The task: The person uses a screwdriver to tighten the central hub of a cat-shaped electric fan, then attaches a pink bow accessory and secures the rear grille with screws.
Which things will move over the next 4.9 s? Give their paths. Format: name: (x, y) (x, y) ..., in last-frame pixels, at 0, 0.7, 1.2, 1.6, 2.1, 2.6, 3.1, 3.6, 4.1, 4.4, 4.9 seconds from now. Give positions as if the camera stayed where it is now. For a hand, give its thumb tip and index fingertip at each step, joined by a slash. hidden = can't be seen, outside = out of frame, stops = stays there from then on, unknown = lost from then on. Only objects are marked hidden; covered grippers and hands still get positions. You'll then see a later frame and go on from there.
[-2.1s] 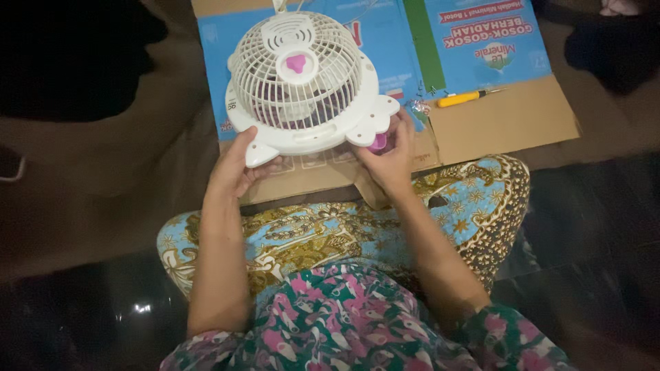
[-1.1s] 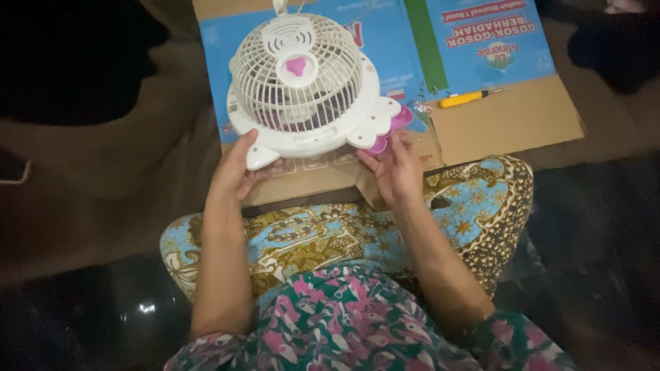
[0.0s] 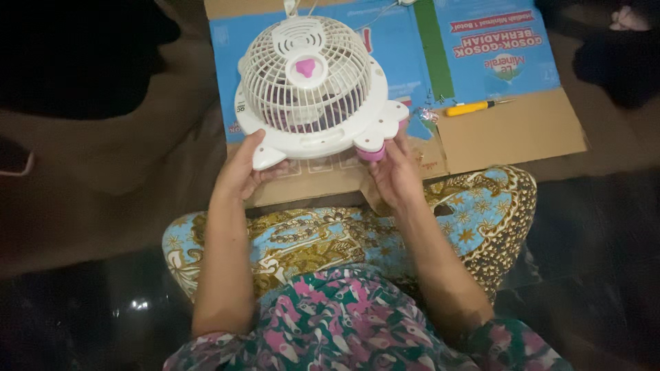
white cat-shaped electric fan: (309, 89) (308, 91) (301, 88) (297, 78) (278, 34) (273, 18) (273, 21) (275, 18) (279, 20) (277, 24) (280, 45)
pink plastic bow: (375, 153) (368, 158) (369, 149) (373, 129) (360, 64) (361, 48) (358, 52) (353, 53) (356, 53) (355, 47) (359, 82)
left hand: (261, 132)/(281, 141) (256, 134)/(273, 136) (328, 170)/(301, 136) (325, 144)/(325, 114) (299, 77)/(289, 37) (299, 58)/(288, 20) (300, 64)/(289, 24) (297, 59)/(290, 21) (299, 62)/(292, 27) (301, 69)/(292, 28) (304, 99)/(300, 63)
right hand: (389, 138)/(388, 119) (378, 126)/(362, 121) (375, 122)/(377, 108) (381, 107)/(368, 101) (372, 70)/(363, 55) (374, 56)/(364, 50) (371, 55)/(360, 57) (364, 57)/(358, 56) (368, 59)/(359, 58) (369, 55)/(355, 53) (363, 94)/(404, 40)

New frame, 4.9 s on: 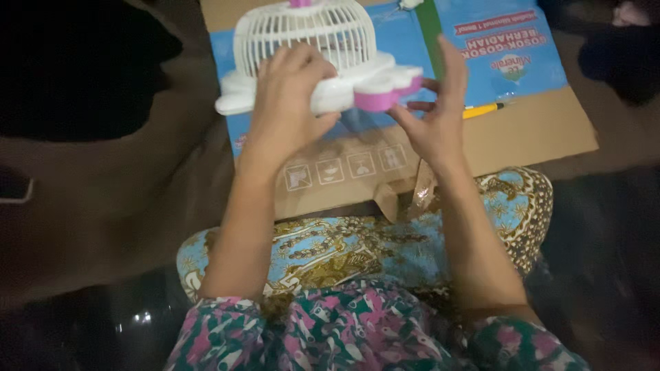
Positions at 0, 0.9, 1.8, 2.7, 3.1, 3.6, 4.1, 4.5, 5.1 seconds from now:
white cat-shaped electric fan: (309, 60) (314, 115) (311, 109) (305, 111) (307, 112) (308, 115) stops
yellow-handled screwdriver: (485, 108) (485, 108) (485, 108) (485, 108) (485, 108) (476, 115) (478, 103) (410, 129) (402, 135)
left hand: (332, 114)/(330, 79) (366, 180)/(371, 175) (365, 171)/(372, 162) (360, 175)/(360, 158) (361, 175)/(363, 162) (362, 178)/(366, 167) (360, 179)/(364, 172) (359, 181)/(360, 167) (359, 180)/(361, 167)
right hand: (391, 109)/(437, 52) (385, 172)/(385, 146) (432, 108)/(439, 106) (369, 157)/(370, 148) (367, 160)/(369, 152) (465, 119)/(465, 111) (468, 110)/(476, 104) (395, 135)/(396, 119) (383, 143)/(384, 128)

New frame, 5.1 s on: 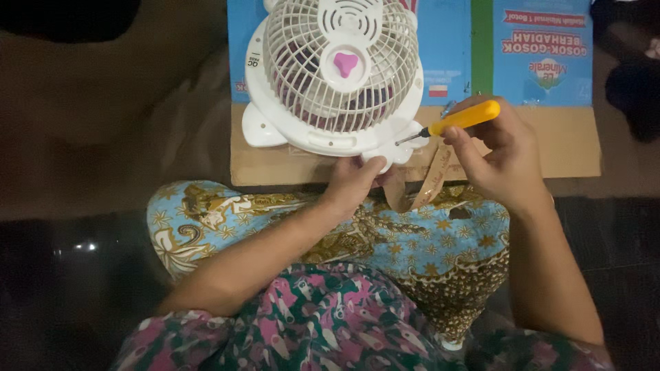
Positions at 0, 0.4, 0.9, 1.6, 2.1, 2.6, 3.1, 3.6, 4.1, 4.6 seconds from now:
yellow-handled screwdriver: (452, 123) (445, 121) (443, 131) (426, 127) (424, 125) (429, 137) (431, 138) (431, 140) (431, 142) (431, 146)
right hand: (449, 133)/(456, 115) (446, 129)/(473, 79) (459, 120)/(473, 102) (457, 119)/(446, 99) (450, 98)/(445, 91) (434, 113)/(458, 116) (439, 140)/(447, 125) (454, 126)/(447, 100) (457, 132)/(455, 107) (429, 132)/(462, 140)

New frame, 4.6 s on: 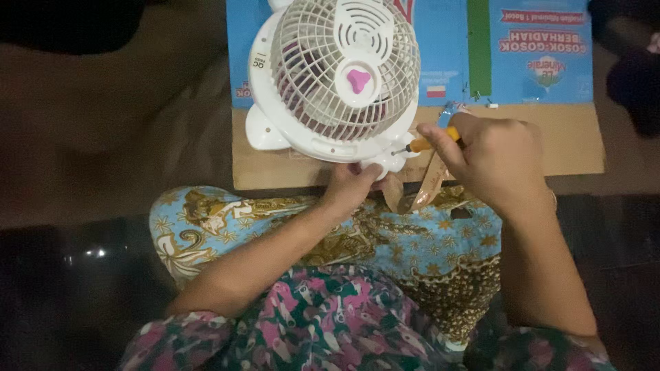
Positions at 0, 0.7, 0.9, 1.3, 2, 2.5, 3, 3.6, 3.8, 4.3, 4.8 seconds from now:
yellow-handled screwdriver: (424, 143) (428, 140) (428, 136) (422, 145) (414, 159) (407, 157) (404, 154) (402, 154) (415, 146) (406, 152) (404, 145)
right hand: (423, 131)/(457, 137) (431, 126)/(460, 134) (447, 125)/(454, 111) (427, 141)/(454, 142) (450, 175)/(437, 159) (417, 147)/(439, 148) (437, 159)/(423, 147) (406, 147)/(426, 132) (427, 149)/(426, 125) (409, 133)/(428, 114) (428, 147)/(431, 137)

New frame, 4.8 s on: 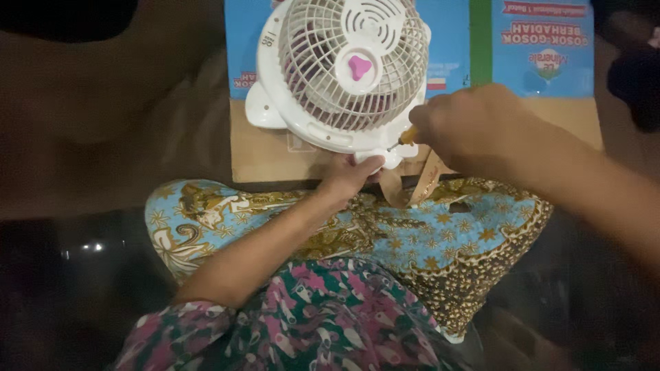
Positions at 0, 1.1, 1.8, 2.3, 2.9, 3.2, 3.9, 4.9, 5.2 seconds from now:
yellow-handled screwdriver: (408, 136) (417, 143) (519, 99) (507, 89) (442, 130) (428, 137) (462, 121) (465, 146) (460, 150)
right hand: (432, 138)/(435, 128) (417, 130)/(446, 141) (500, 102)/(501, 105) (493, 98)/(499, 102) (431, 141)/(432, 133) (419, 145)/(421, 136) (454, 134)/(454, 117) (469, 159)/(466, 136) (464, 161)/(459, 141)

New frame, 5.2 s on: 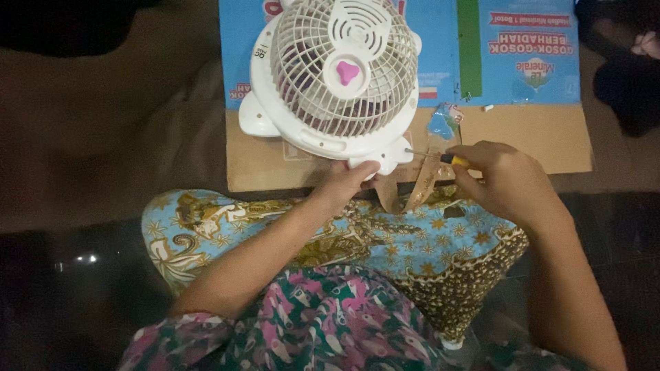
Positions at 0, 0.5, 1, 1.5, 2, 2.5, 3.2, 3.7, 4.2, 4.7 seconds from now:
yellow-handled screwdriver: (454, 159) (456, 159) (460, 152) (445, 141) (461, 150) (454, 149) (439, 141) (434, 139) (432, 144) (450, 133)
right hand: (459, 170)/(454, 149) (461, 171)/(458, 152) (462, 166)/(460, 143) (446, 156)/(450, 136) (470, 162)/(468, 143) (468, 158)/(461, 144) (447, 141)/(445, 126) (435, 134)/(447, 113) (428, 130)/(433, 118) (469, 133)/(464, 111)

